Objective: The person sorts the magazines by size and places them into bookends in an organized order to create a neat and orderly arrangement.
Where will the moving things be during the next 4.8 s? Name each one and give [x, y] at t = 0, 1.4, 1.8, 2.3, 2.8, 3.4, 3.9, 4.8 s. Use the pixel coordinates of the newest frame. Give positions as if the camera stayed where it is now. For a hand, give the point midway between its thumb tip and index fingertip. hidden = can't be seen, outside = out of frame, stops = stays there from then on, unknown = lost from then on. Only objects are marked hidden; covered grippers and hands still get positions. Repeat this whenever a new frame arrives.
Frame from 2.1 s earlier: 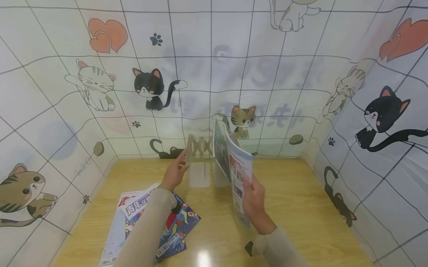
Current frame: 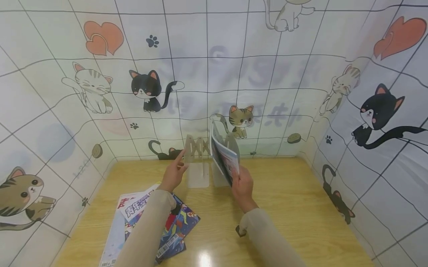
light blue and white magazine: [227, 157] [225, 155] [225, 154] [222, 150] [222, 153] [225, 158] stops
right hand: [236, 167] [232, 164] [231, 162] [229, 171] [231, 170] [238, 164] [239, 158] [237, 152]

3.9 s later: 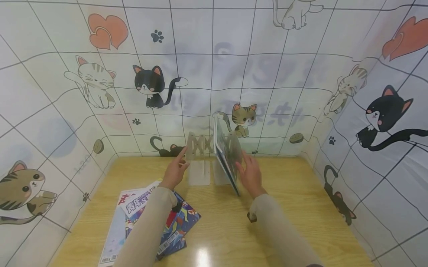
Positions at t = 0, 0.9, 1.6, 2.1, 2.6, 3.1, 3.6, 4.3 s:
left hand: [191, 155] [191, 155] [191, 155] [188, 159] [184, 168] [174, 179] [153, 194] [149, 199]

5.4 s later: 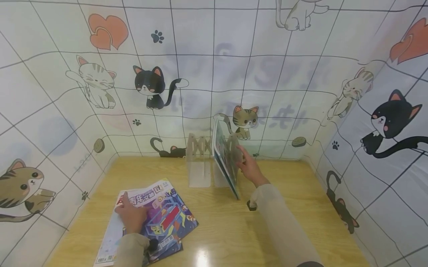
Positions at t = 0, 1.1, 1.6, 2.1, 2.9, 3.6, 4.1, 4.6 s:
purple illustrated magazine: [162, 214] [169, 215] [170, 209] [176, 202] [186, 198] [191, 188] [196, 183] [198, 178]
left hand: [137, 202] [142, 203] [144, 198] [153, 193] [166, 187] [173, 180] [180, 176] [184, 175]

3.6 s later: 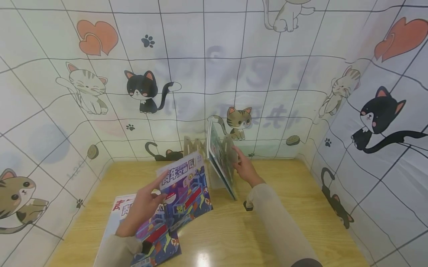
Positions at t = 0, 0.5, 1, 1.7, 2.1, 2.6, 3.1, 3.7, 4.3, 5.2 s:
purple illustrated magazine: [186, 191] [191, 184] [193, 180] [195, 176] [196, 175] [198, 173] [199, 171] [200, 170] [200, 168] [201, 166]
left hand: [169, 183] [176, 180] [179, 179] [183, 176] [186, 174] [190, 173] [191, 171] [192, 169] [192, 167] [193, 165]

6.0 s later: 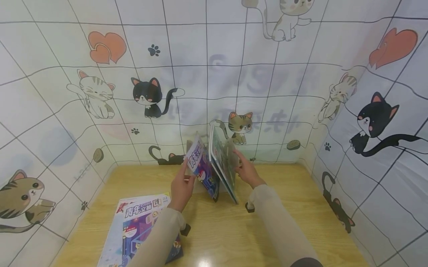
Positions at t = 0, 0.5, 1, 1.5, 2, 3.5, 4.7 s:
purple illustrated magazine: [150, 228] [150, 228] [150, 228] [150, 228] [152, 228] [159, 229] [160, 230]
left hand: [193, 166] [181, 175] [166, 192] [157, 203] [149, 210] [140, 217] [140, 214]

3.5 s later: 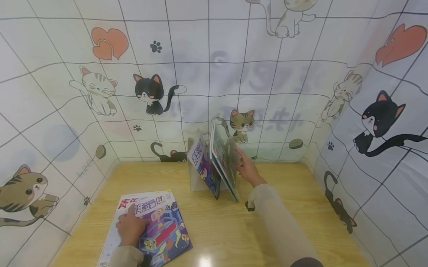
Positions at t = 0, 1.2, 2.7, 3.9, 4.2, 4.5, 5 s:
purple illustrated magazine: [160, 227] [162, 227] [170, 218] [184, 202] [185, 197] [188, 193] [193, 184]
left hand: [142, 214] [142, 211] [154, 201] [168, 193] [169, 192] [171, 192] [177, 185]

